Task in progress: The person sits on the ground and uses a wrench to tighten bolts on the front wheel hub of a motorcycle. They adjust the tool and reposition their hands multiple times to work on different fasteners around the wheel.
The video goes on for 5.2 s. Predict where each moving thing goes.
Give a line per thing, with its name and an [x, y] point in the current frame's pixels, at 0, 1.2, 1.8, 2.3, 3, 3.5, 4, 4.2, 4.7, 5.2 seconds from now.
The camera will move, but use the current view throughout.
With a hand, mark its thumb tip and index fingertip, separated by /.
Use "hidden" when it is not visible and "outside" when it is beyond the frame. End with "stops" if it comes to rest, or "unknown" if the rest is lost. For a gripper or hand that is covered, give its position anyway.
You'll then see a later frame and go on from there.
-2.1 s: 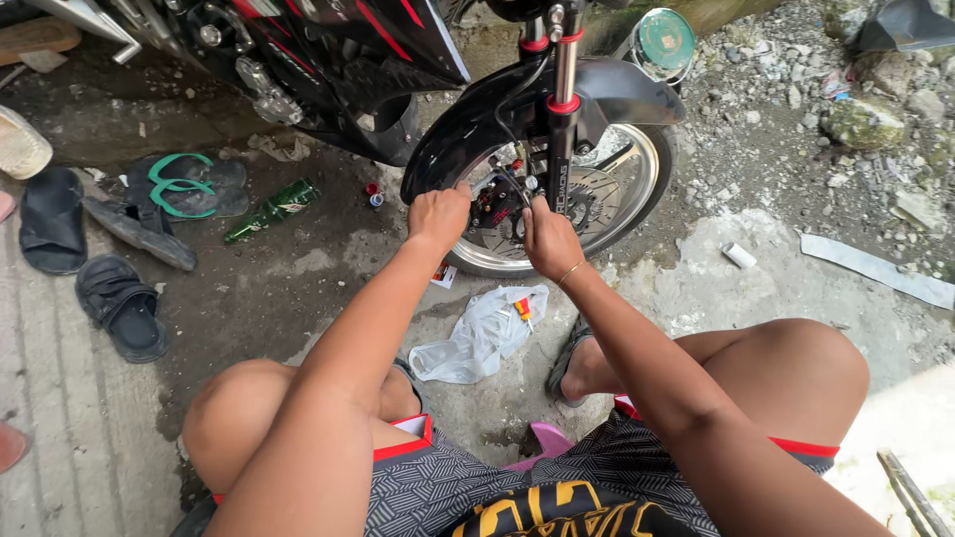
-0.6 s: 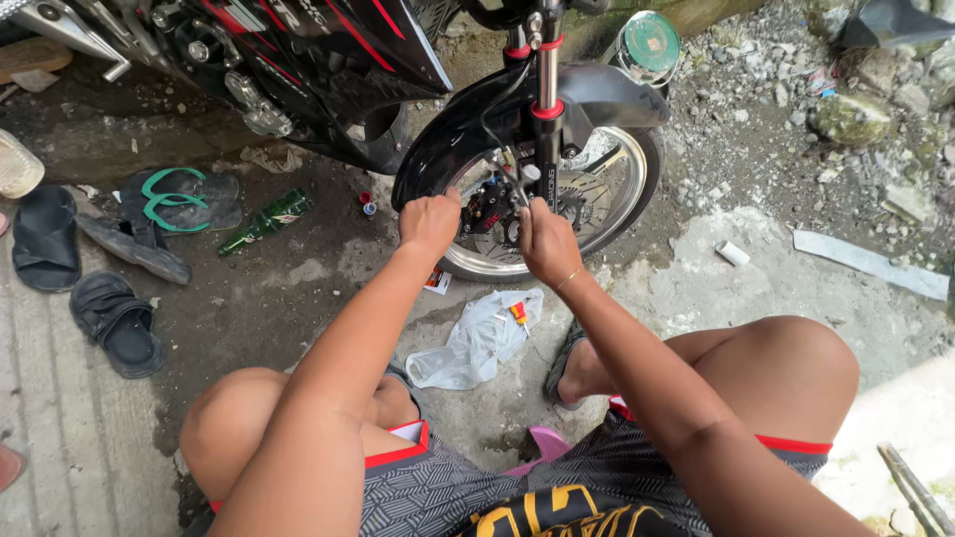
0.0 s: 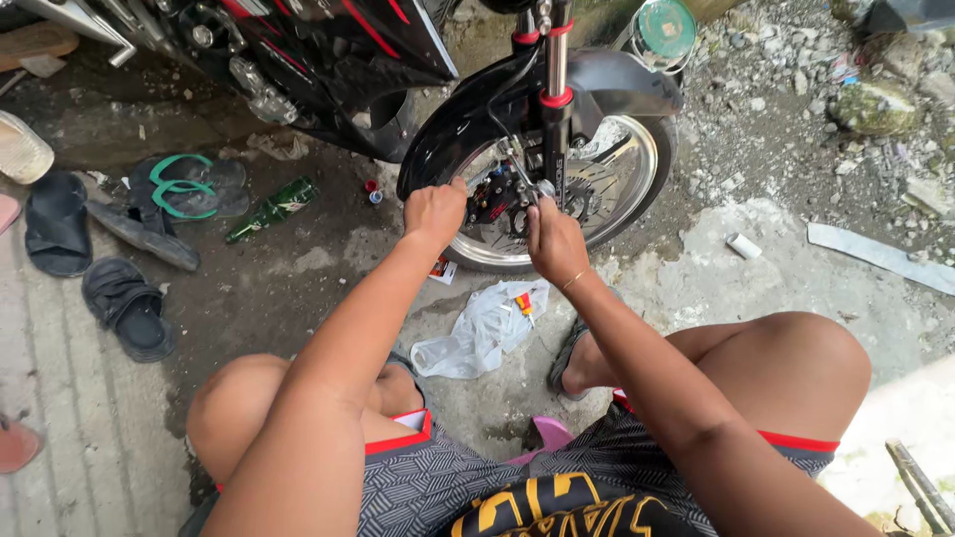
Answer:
Y-shaped socket wrench: [528, 185] [507, 335] [516, 374] stops
left hand: [445, 202]/[447, 198] [463, 195]/[450, 191] [443, 216]/[448, 200] [446, 211]/[447, 193] [473, 222]/[453, 187] [486, 190]/[451, 197] [487, 188]/[452, 198] stops
right hand: [530, 210]/[538, 215] [505, 345]/[515, 348] [508, 332]/[512, 332] [536, 178]/[552, 175] [518, 167]/[538, 169] [517, 166]/[536, 173] [515, 158]/[533, 167] [514, 157]/[533, 165] [509, 159]/[530, 167] [487, 240]/[504, 259]

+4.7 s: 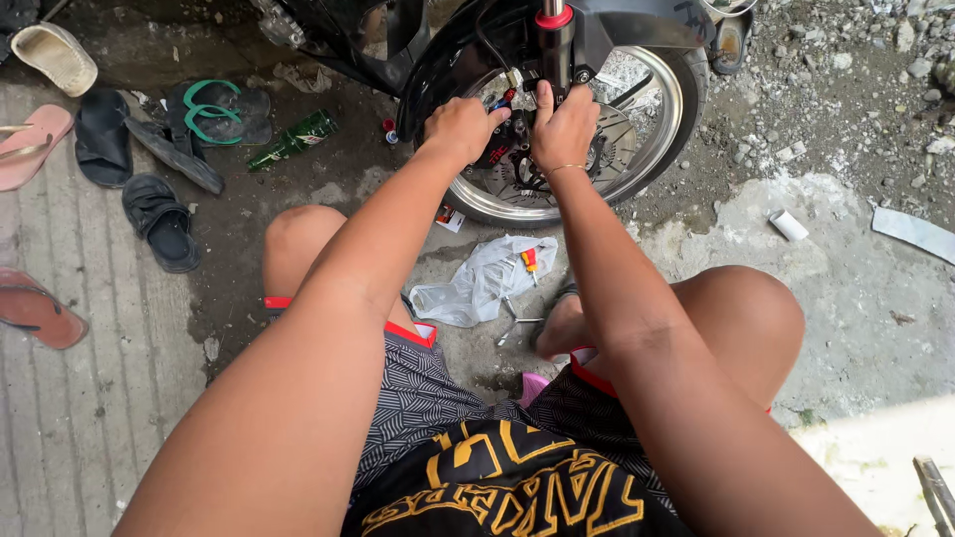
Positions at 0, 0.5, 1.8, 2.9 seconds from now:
right hand: [540, 85]/[565, 96] [510, 177]/[528, 199] [450, 153]/[431, 152] [482, 152]/[476, 147]

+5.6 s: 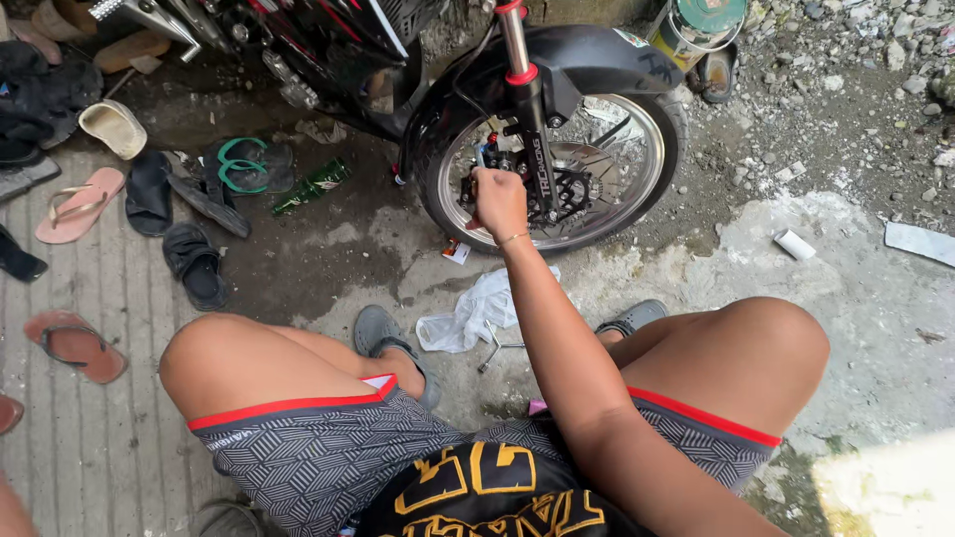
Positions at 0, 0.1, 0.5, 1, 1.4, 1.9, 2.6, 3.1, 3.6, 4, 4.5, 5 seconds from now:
silver combination wrench: [480, 161] [480, 158] [452, 149] [479, 263] [510, 357] [519, 348] [519, 348] [519, 348] [519, 348] [519, 351] [512, 295] [464, 282]
right hand: [479, 169]/[476, 197] [479, 164]/[474, 191] [465, 161]/[461, 190] [491, 276]/[494, 292] [515, 366]/[523, 375] [532, 296]/[540, 311] [517, 299]/[522, 309] [540, 337]/[543, 338] [527, 357]/[530, 351] [540, 358]/[541, 359] [521, 303]/[528, 306] [465, 271]/[461, 265]

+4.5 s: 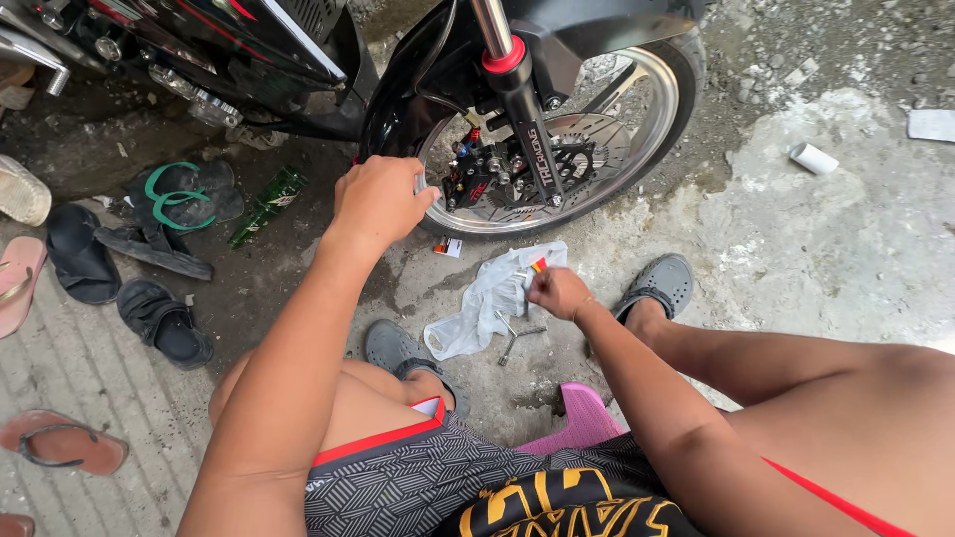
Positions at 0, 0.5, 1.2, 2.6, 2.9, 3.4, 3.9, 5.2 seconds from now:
silver combination wrench: [527, 301] [479, 315] [447, 197] [471, 179] [450, 193] [438, 188] [432, 172] [453, 158]
left hand: [434, 193]/[419, 178] [423, 188]/[414, 180] [421, 162]/[389, 165] [431, 158]/[424, 148] [419, 150]/[410, 144] [414, 150]/[400, 143] [427, 158]/[415, 154] [450, 163]/[447, 147]
right hand: [531, 295]/[538, 295] [467, 284]/[462, 278] [439, 197]/[439, 204] [480, 177]/[469, 159] [447, 202]/[449, 195] [432, 185]/[438, 179] [415, 161]/[401, 177] [422, 159]/[409, 173]

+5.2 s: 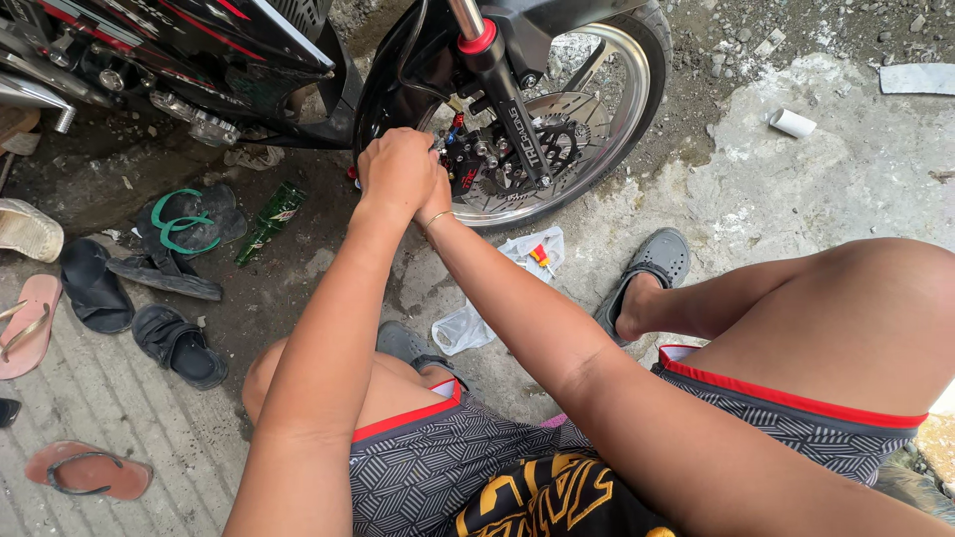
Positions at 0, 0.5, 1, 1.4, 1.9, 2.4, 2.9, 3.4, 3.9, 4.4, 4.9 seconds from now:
silver combination wrench: [437, 148] [433, 148] [446, 146] [482, 158] [457, 155] [436, 160] hidden hidden hidden [496, 201] [471, 156]
left hand: [435, 152]/[430, 138] [439, 148]/[430, 134] [447, 145]/[434, 141] [436, 143]/[433, 127] [430, 140]/[431, 120] [432, 162]/[425, 155] [430, 160]/[428, 151] [423, 150]/[422, 152] [428, 156]/[427, 151] [476, 209]/[478, 189] [455, 222]/[464, 198]
right hand: [410, 156]/[399, 172] [407, 161]/[402, 181] [432, 165]/[425, 188] [459, 147]/[485, 171] [455, 171]/[466, 203] [414, 177]/[416, 195] [405, 169]/[411, 180] [395, 187]/[404, 180] [404, 180]/[411, 182] [494, 173]/[463, 203] [480, 173]/[477, 181]

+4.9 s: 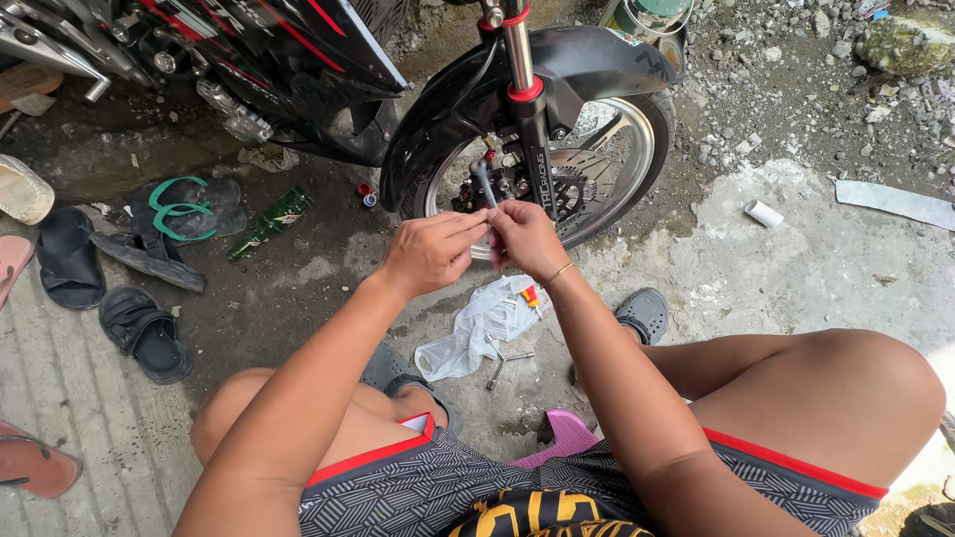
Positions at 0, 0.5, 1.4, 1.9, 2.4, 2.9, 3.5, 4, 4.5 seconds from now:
silver combination wrench: [486, 191] [470, 175] [480, 169] [497, 156] [499, 167] [489, 174] [496, 149] [478, 182] [469, 193]
left hand: [467, 248]/[480, 228] [463, 184]/[459, 170] [465, 177]/[466, 174] [467, 183]/[460, 190] [468, 191]/[460, 179] [467, 165]/[472, 146] [469, 177]/[467, 145] [459, 193]/[473, 145] [447, 209]/[479, 149]
right hand: [493, 208]/[488, 215] [479, 206]/[472, 175] [505, 203]/[484, 170] [522, 173]/[498, 148] [514, 176]/[497, 164] [500, 186]/[494, 168] [520, 130]/[514, 139] [471, 219]/[467, 197] [448, 235]/[453, 206]

